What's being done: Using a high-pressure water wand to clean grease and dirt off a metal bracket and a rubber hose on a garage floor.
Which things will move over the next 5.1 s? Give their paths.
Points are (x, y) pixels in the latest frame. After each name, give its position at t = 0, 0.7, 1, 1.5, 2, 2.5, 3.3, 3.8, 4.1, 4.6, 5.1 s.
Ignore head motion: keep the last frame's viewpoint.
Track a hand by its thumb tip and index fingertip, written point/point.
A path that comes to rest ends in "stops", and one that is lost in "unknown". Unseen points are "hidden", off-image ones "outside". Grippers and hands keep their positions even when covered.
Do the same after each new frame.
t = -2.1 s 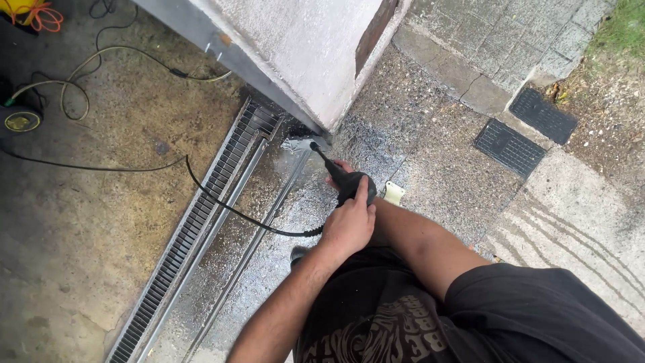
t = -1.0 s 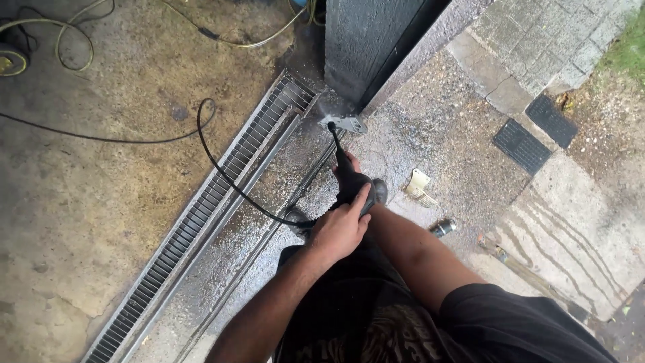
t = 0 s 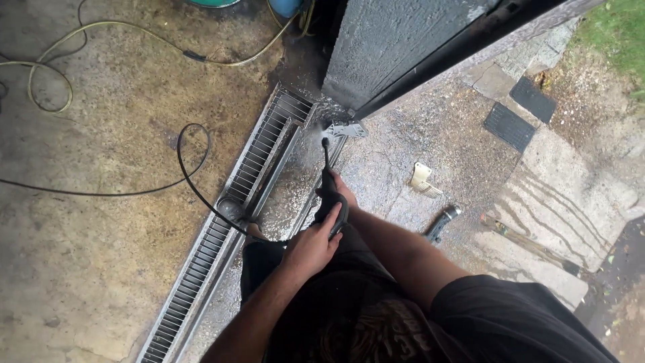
black pressure washer wand: (329, 189) (262, 146) (269, 107) (225, 74) (213, 28) (224, 22) (317, 96) (343, 123) (348, 131) (350, 132) (314, 95)
left hand: (339, 237)/(340, 204) (226, 167)/(246, 143) (234, 92)/(255, 86) (171, 62)/(207, 47) (146, 3)/outside outside (286, 88)/(321, 81) (325, 124)/(351, 116) (337, 134)/(361, 125) (342, 136)/(366, 127) (294, 90)/(324, 80)
right hand: (314, 193)/(327, 168) (260, 156)/(282, 141) (266, 127)/(296, 118) (229, 93)/(262, 95) (217, 42)/(258, 56) (229, 40)/(266, 61) (294, 94)/(325, 111) (319, 115)/(345, 128) (320, 124)/(347, 137) (327, 124)/(353, 134) (293, 108)/(325, 114)

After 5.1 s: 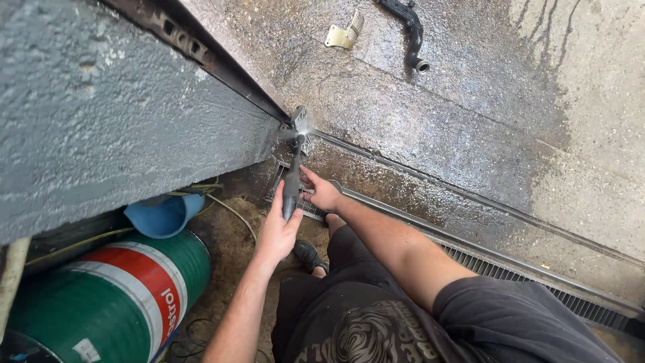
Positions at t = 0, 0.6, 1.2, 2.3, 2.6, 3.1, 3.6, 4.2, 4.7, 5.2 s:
black pressure washer wand: (292, 182) (298, 251) (309, 215) (260, 233) (233, 246) (220, 253) (238, 252) (302, 210) (328, 170) (339, 151)
left hand: (301, 211)/(284, 181) (307, 309)/(292, 274) (320, 259)/(306, 228) (259, 279)/(245, 246) (219, 297)/(212, 261) (196, 317)/(191, 276) (214, 309)/(214, 269) (300, 249)/(297, 215) (339, 194)/(333, 164) (356, 166)/(350, 138)
right hand: (302, 195)/(302, 163) (299, 256)/(305, 220) (307, 229)/(314, 196) (270, 230)/(266, 204) (244, 237)/(248, 210) (231, 244)/(244, 215) (247, 244)/(258, 219) (298, 214)/(308, 187) (318, 183)/(329, 158) (326, 166)/(337, 142)

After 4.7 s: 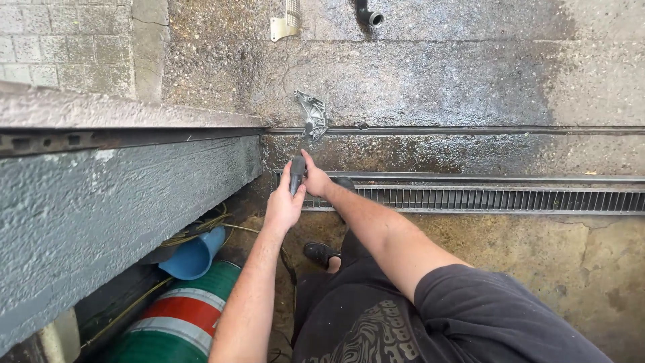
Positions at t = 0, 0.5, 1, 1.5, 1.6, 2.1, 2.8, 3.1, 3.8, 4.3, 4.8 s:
black pressure washer wand: (297, 166) (302, 143) (303, 144) (303, 139) (303, 139) (303, 142) (295, 152) (292, 174) (311, 169) (322, 33) outside
left hand: (306, 188)/(292, 162) (312, 155)/(300, 130) (313, 160)/(302, 134) (313, 152)/(303, 126) (312, 153)/(302, 127) (312, 156)/(302, 130) (308, 180)/(290, 149) (306, 207)/(286, 177) (333, 204)/(304, 175) (345, 26)/(313, 24) outside
right hand: (298, 179)/(301, 151) (301, 160)/(304, 133) (303, 163)/(305, 135) (302, 158)/(306, 131) (302, 157)/(306, 131) (303, 161)/(307, 135) (300, 158)/(295, 132) (299, 176)/(292, 151) (310, 165)/(305, 137) (323, 60)/(313, 31) (327, 12)/outside

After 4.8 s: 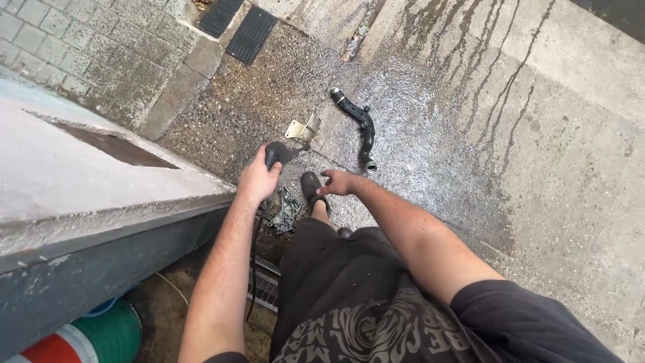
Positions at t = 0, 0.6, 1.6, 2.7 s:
black pressure washer wand: (277, 153) (256, 119) (300, 117) (346, 151)
left hand: (283, 167)/(270, 149) (261, 131)/(249, 117) (302, 126)/(293, 116) (357, 165)/(343, 147)
right hand: (314, 193)/(322, 176) (311, 122)/(312, 117) (341, 89)/(347, 92) (342, 168)/(333, 148)

